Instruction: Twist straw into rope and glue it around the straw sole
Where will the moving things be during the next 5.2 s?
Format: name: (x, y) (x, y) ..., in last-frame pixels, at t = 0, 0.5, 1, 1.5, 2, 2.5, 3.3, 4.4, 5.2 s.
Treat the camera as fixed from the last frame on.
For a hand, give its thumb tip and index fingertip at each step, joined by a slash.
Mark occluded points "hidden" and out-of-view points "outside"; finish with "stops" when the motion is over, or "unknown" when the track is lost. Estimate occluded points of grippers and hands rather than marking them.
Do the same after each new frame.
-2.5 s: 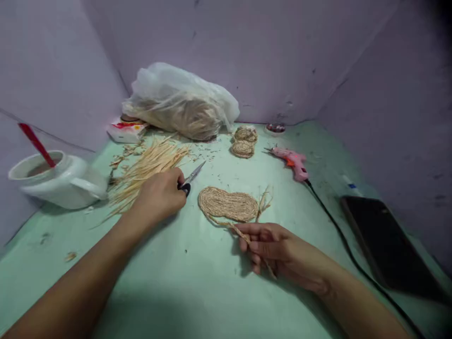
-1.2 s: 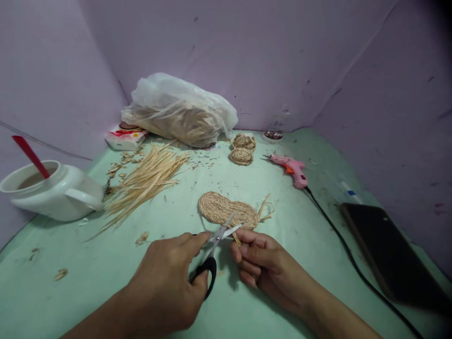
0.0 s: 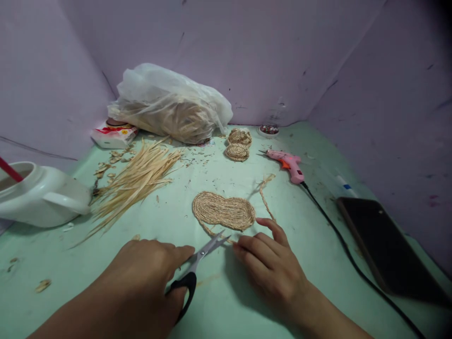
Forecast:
black-handled scissors: (197, 258) (199, 258) (195, 233) (204, 234) (218, 247) (220, 249) (186, 211) (227, 255) (228, 258)
twisted straw rope: (232, 242) (231, 244) (231, 243) (250, 240) (252, 248) (253, 255) (255, 269) (254, 244) (255, 246)
left hand: (179, 281)/(190, 283) (178, 282)/(193, 278) (189, 251)/(199, 242) (194, 252)/(206, 231) (203, 274)/(218, 238) (203, 274)/(219, 239) (184, 231)/(188, 210) (210, 281)/(229, 245) (206, 276)/(233, 247)
right hand: (244, 252)/(234, 258) (243, 254)/(233, 259) (244, 249)/(232, 250) (258, 245)/(250, 249) (241, 245)/(237, 243) (241, 251)/(235, 245) (256, 288)/(239, 229) (251, 257)/(247, 250) (249, 259)/(250, 258)

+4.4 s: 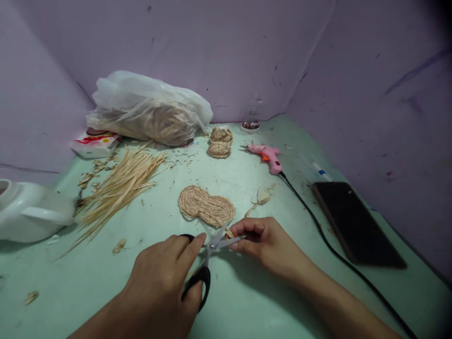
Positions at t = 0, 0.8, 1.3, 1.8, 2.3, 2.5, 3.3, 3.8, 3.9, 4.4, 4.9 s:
black-handled scissors: (209, 249) (210, 250) (195, 241) (211, 252) (208, 254) (207, 255) (129, 189) (124, 192) stops
flat coiled straw sole: (206, 206) (206, 206) (206, 206) (206, 206) (206, 206) (206, 206) (206, 206) (210, 210) (210, 211) (197, 206) (204, 194)
twisted straw rope: (230, 234) (230, 236) (232, 240) (231, 237) (230, 237) (230, 238) (247, 246) (236, 237) (238, 221) (201, 217) (201, 217)
long flat straw strand: (140, 299) (140, 299) (140, 299) (140, 299) (140, 299) (140, 299) (140, 299) (140, 299) (140, 299) (144, 226) hidden
left hand: (192, 273)/(207, 238) (187, 269)/(210, 240) (180, 262)/(194, 232) (189, 269)/(207, 240) (185, 271)/(207, 244) (183, 271)/(209, 245) (121, 191)/(124, 196) (193, 218)/(216, 203) (194, 214)/(214, 202) (194, 215)/(205, 202) (191, 202)/(204, 181)
right hand: (228, 247)/(225, 241) (224, 248)/(225, 248) (230, 251)/(225, 245) (229, 252)/(228, 243) (231, 254)/(226, 209) (230, 253)/(226, 209) (259, 208)/(252, 204) (240, 241)/(241, 242) (243, 229)/(240, 222) (197, 211)/(190, 217) (229, 166)/(223, 165)

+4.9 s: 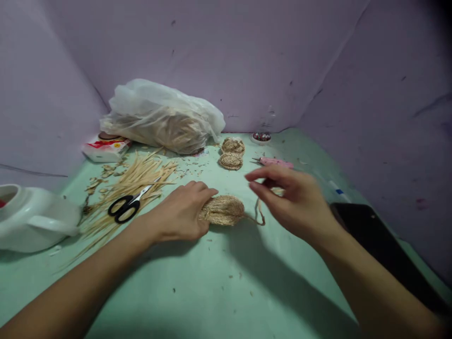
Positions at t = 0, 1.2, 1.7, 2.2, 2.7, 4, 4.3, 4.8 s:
flat coiled straw sole: (219, 210) hidden (197, 223) stops
twisted straw rope: (262, 221) (274, 238) (256, 285) (261, 270) (265, 269) (265, 264) (268, 258) (268, 256)
right hand: (252, 184)/(244, 182) (282, 202)/(274, 193) (270, 222)/(264, 223) (268, 215)/(269, 225) (265, 223)/(264, 229) (266, 221)/(259, 221) (270, 217)/(264, 218) (273, 220)/(270, 217)

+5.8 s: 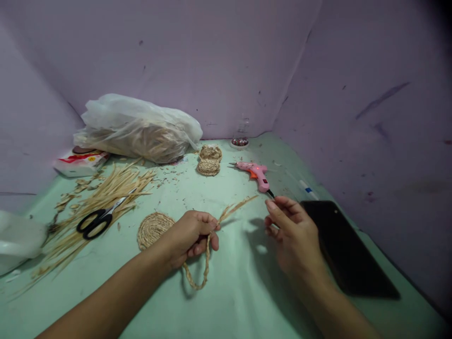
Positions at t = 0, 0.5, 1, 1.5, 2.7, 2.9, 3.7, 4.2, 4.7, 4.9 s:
flat coiled straw sole: (157, 232) (157, 232) (171, 241) (178, 204) (173, 198) stops
twisted straw rope: (207, 268) (201, 273) (219, 250) (217, 236) (185, 241) (186, 238) (186, 241) (195, 241) (191, 244) (193, 244)
left hand: (219, 225)/(219, 231) (219, 235)/(221, 240) (170, 251)/(191, 232) (162, 215)/(190, 204) (201, 280)/(200, 284) (200, 279)/(199, 278) (192, 276)/(193, 275) (193, 270)/(193, 269) (192, 286)/(191, 295) (190, 289)/(190, 283)
right hand: (270, 200)/(278, 200) (234, 239)/(226, 225) (246, 225)/(245, 229) (248, 228)/(248, 234) (196, 274)/(203, 275) (193, 269)/(199, 273) (191, 287)/(200, 269) (191, 274)/(201, 270) (190, 284)/(198, 278) (191, 285)/(198, 281)

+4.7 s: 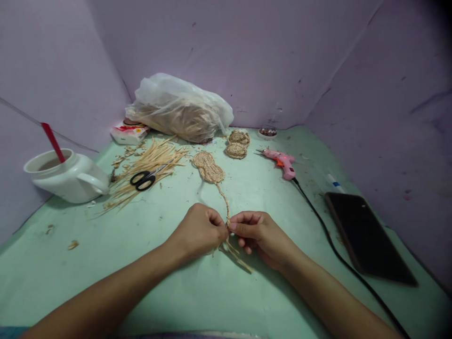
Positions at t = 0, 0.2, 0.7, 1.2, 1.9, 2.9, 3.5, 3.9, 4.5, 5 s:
left hand: (225, 232)/(223, 238) (223, 234)/(223, 229) (225, 229)/(225, 229) (222, 229)/(225, 230) (227, 231)/(225, 232) (232, 267)/(234, 255) (229, 235)/(228, 223) (230, 233)/(226, 219) (228, 233)/(230, 226) (228, 231)/(229, 235)
right hand: (226, 227)/(230, 227) (228, 227)/(231, 229) (223, 232)/(228, 229) (226, 232)/(228, 230) (223, 235)/(233, 224) (228, 229)/(237, 225) (229, 229)/(235, 225) (228, 223)/(232, 222) (227, 236)/(230, 223) (229, 236)/(231, 222)

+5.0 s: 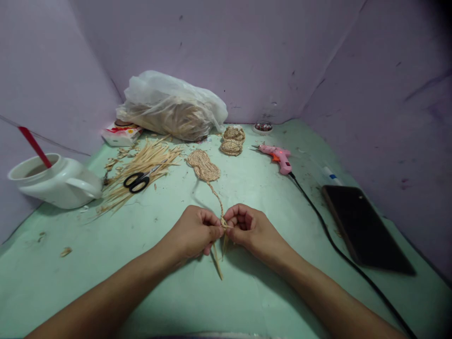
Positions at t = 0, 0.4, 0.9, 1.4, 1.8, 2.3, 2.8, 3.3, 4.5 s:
twisted straw rope: (220, 201) (222, 201) (224, 203) (225, 203) (227, 204) (227, 205) (227, 204) (228, 204) (222, 201)
right hand: (224, 236)/(226, 221) (223, 229)/(226, 227) (224, 236)/(226, 234) (223, 238)/(235, 233) (226, 233)/(231, 237) (230, 236)/(238, 229) (230, 232)/(230, 222) (233, 229)/(236, 229) (225, 225)/(230, 223)

